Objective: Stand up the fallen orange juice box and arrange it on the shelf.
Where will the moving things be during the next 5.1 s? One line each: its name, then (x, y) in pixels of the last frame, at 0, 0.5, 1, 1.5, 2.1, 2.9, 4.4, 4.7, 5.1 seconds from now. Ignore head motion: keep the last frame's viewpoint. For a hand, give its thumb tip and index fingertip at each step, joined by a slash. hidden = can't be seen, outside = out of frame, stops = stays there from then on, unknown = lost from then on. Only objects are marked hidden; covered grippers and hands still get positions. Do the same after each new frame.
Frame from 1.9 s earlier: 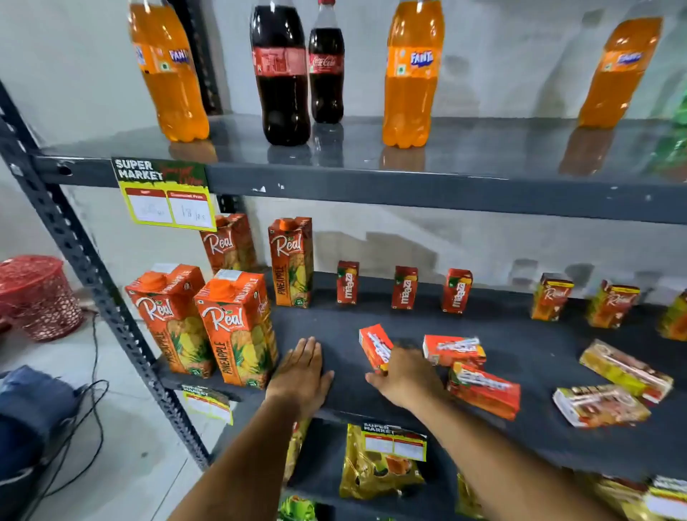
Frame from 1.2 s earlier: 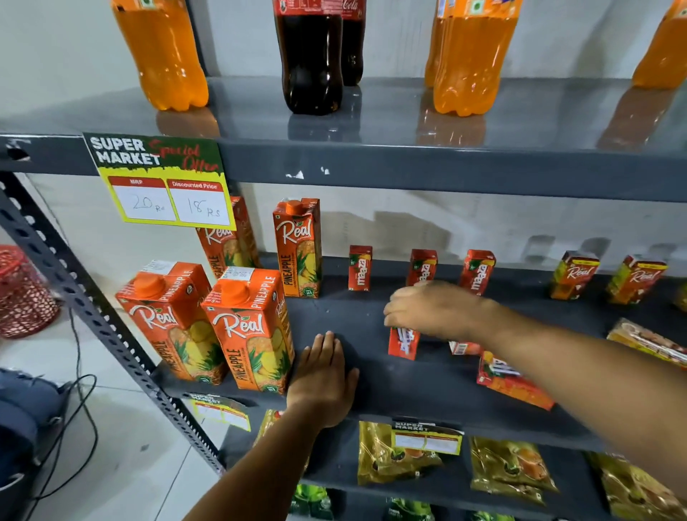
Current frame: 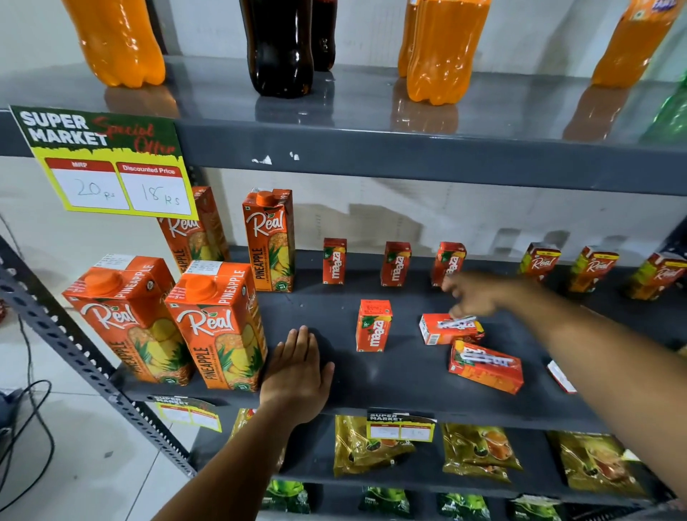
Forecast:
small orange Maaza juice box: (451, 329) (433, 314) (422, 331) (421, 327) stops
small orange Maaza juice box: (486, 366) (486, 366) (486, 366) (486, 366) (481, 364) (485, 345) (472, 324) stops
small brown Real juice box: (561, 376) (561, 376) (561, 376) (561, 376) (561, 376) (561, 376) (561, 376) (561, 376) (593, 369)
left hand: (330, 359)/(309, 327) (329, 358)/(310, 326) (331, 359)/(310, 326) (331, 358)/(310, 326) (330, 358)/(310, 327) (335, 357)/(309, 326) (335, 357)/(312, 326) (332, 359)/(313, 330) (489, 428)/(473, 390)
right hand: (456, 318)/(445, 293) (457, 309)/(432, 293) (429, 310)/(401, 309) (415, 324)/(426, 296) (502, 405)/(489, 365) (503, 365)/(496, 333) (463, 348)/(468, 333) (474, 355)/(473, 323) (612, 371)/(586, 335)

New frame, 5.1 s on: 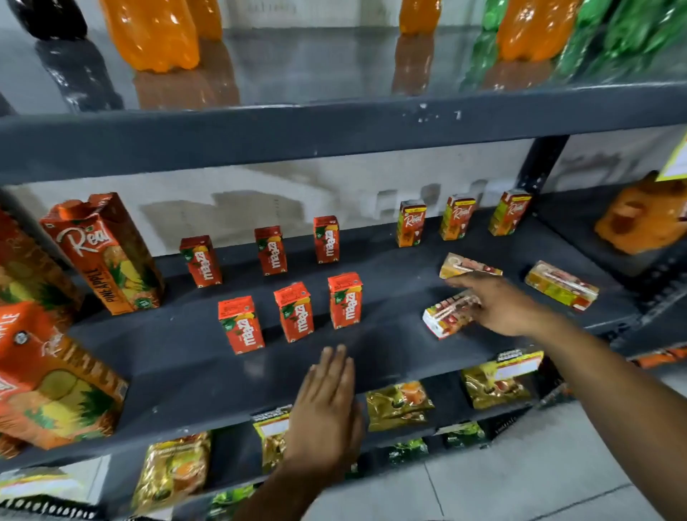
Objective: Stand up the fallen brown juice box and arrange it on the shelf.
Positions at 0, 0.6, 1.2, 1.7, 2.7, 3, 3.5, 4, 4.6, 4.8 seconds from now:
small brown Real juice box: (451, 313) (467, 311) (449, 269) (442, 272) (428, 282) stops
small brown Real juice box: (561, 285) (561, 285) (561, 285) (561, 285) (561, 285) (561, 285) (561, 285) (561, 285) (539, 272) (525, 255)
left hand: (360, 397)/(349, 362) (413, 327)/(387, 302) stops
right hand: (469, 309)/(447, 281) (468, 322)/(451, 307) (416, 290)/(441, 273) (416, 300)/(427, 278) (483, 286)/(482, 262) (496, 257)/(463, 247) (485, 258)/(457, 235) (460, 254)/(476, 247) (572, 290)/(571, 275) (548, 249)/(534, 237)

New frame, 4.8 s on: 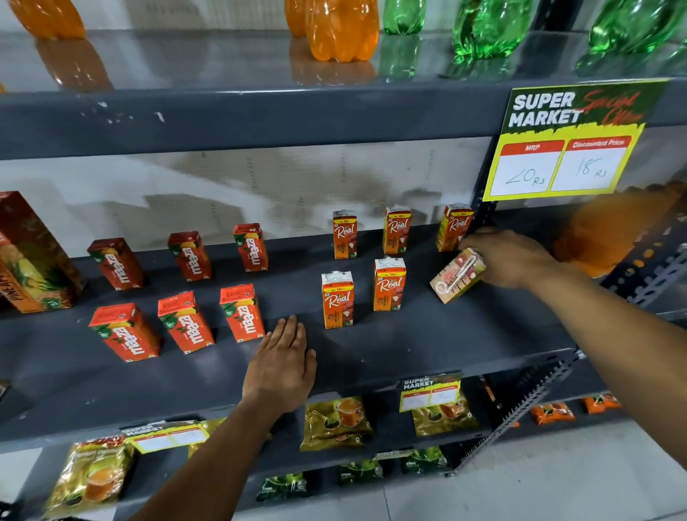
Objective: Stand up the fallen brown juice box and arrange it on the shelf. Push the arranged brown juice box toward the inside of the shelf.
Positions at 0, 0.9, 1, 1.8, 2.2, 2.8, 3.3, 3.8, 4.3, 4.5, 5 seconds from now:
small brown Real juice box: (338, 300) (338, 300) (338, 300) (360, 287) (359, 287) (372, 296) (409, 330) stops
small brown Real juice box: (390, 284) (390, 284) (390, 284) (387, 285) (386, 284) (399, 294) (438, 325) stops
small brown Real juice box: (457, 275) (446, 282) (447, 282) (426, 277) (421, 277) (432, 285) (477, 318) (477, 321) (475, 321) stops
left hand: (312, 343)/(300, 315) (312, 345)/(299, 316) (313, 346)/(300, 316) (367, 315)/(358, 294) (379, 319)/(364, 293) (392, 328)/(380, 301) (432, 361)/(414, 331) (436, 364)/(414, 330) (434, 362)/(409, 325) (431, 361)/(407, 325) (429, 363)/(400, 326)
right hand: (473, 271)/(459, 256) (430, 263)/(469, 265) (432, 261)/(463, 258) (415, 299)/(417, 280) (401, 313)/(409, 279) (408, 325)/(411, 289) (451, 359)/(446, 329) (451, 363)/(445, 325) stops

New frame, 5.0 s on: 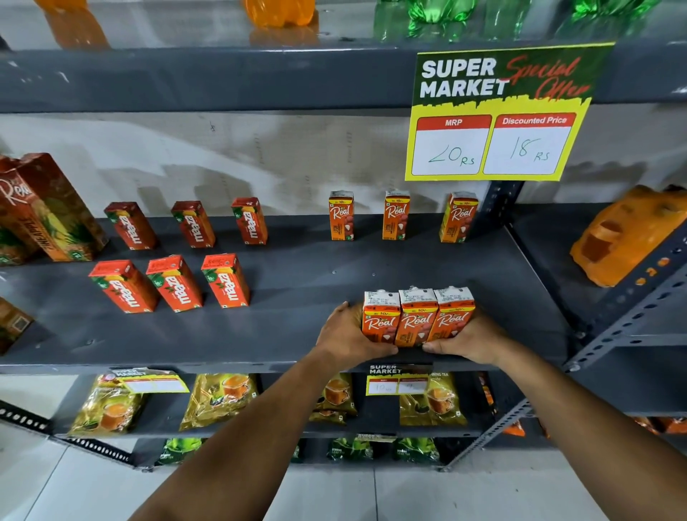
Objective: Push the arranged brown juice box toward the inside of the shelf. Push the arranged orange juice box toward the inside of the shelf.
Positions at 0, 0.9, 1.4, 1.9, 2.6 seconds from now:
small orange Maaza juice box: (123, 286) (123, 286) (130, 283) (143, 292) (117, 321)
small orange Maaza juice box: (175, 283) (175, 283) (175, 283) (161, 295) (135, 323)
small orange Maaza juice box: (225, 279) (225, 279) (228, 278) (191, 297) (168, 321)
left hand: (398, 351)/(379, 311) (187, 349)/(130, 310) (144, 310)/(136, 274) (146, 322)/(145, 293) (122, 357)/(122, 315)
right hand: (423, 357)/(431, 316) (351, 408)/(337, 386) (222, 299)/(233, 273) (173, 336)/(182, 302) (154, 360)/(157, 331)

